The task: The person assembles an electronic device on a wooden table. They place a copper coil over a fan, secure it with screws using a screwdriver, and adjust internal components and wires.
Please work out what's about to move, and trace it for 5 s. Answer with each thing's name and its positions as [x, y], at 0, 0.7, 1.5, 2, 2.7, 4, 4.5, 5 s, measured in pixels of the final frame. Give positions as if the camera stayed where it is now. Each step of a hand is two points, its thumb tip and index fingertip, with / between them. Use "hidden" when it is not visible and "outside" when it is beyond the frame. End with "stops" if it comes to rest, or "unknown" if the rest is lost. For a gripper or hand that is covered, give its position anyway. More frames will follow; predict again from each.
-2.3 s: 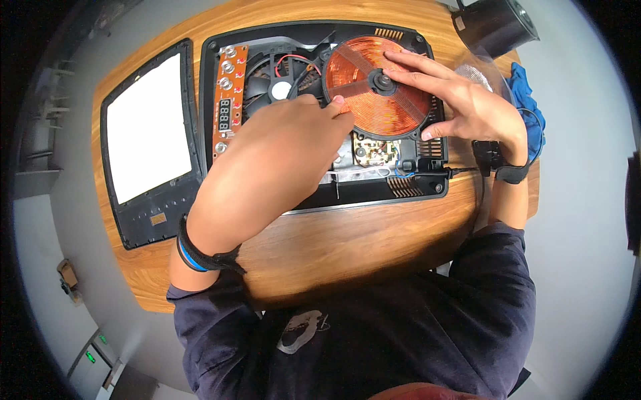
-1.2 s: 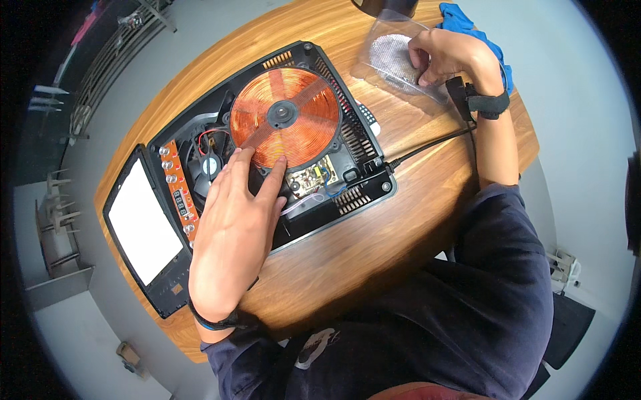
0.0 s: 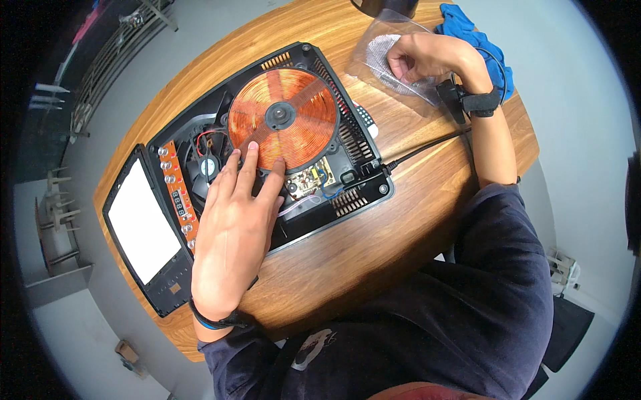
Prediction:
clear plastic tray: [397, 61] [396, 62] [402, 77] [399, 76] [398, 75] [397, 79] [406, 81] [399, 74]
right hand: [408, 81]/[401, 72] [409, 79]/[404, 65] [414, 113]/[415, 92] [395, 89]/[390, 78] [387, 96]/[387, 89] [416, 84]/[414, 75] [424, 108]/[376, 70] [406, 63]/[391, 38]

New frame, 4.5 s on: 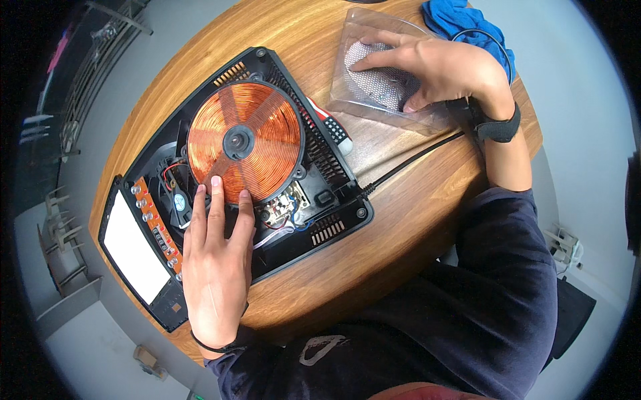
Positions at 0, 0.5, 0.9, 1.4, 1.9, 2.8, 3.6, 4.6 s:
right hand: [413, 101]/[353, 62] [388, 52]/[368, 23] [409, 54]/[394, 38] [425, 70]/[400, 47] [389, 105]/[370, 98] [403, 82]/[400, 71] [406, 77]/[406, 68] [399, 84]/[396, 75]

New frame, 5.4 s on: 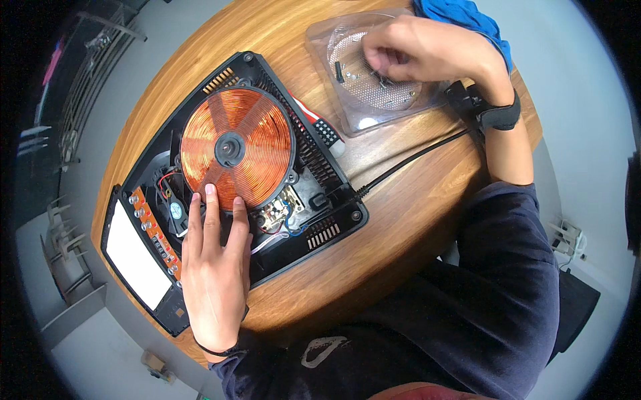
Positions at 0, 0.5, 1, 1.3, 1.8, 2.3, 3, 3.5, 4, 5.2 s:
right hand: [388, 68]/[390, 62] [397, 55]/[395, 47] [394, 78]/[395, 68] [393, 59]/[398, 55] [397, 77]/[394, 64] [385, 61]/[389, 55] [384, 59]/[387, 53] [387, 59]/[390, 54] [387, 64]/[393, 60] [398, 93]/[390, 78]

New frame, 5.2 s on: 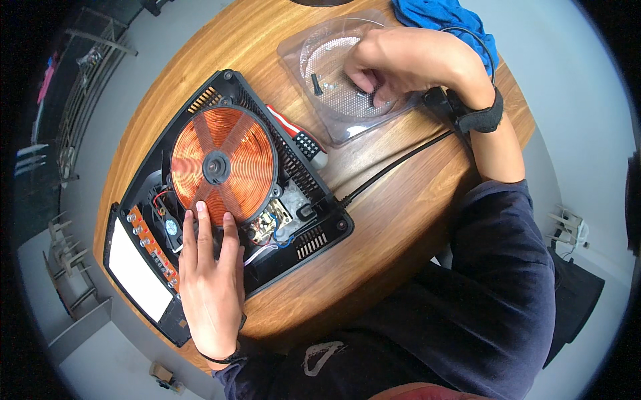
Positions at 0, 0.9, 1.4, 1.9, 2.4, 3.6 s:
small metal screw: hidden [351, 71] [300, 126] [238, 239] [248, 220] hidden
left hand: [231, 250]/[224, 215] [232, 248]/[226, 216] [241, 245]/[226, 217] [236, 247]/[222, 241] [241, 237]/[234, 234] [233, 249]/[234, 223]
right hand: [382, 98]/[372, 83] [361, 69]/[360, 60] [316, 123]/[305, 111] [252, 234]/[246, 224] [254, 218]/[250, 197] [327, 105]/[305, 88]

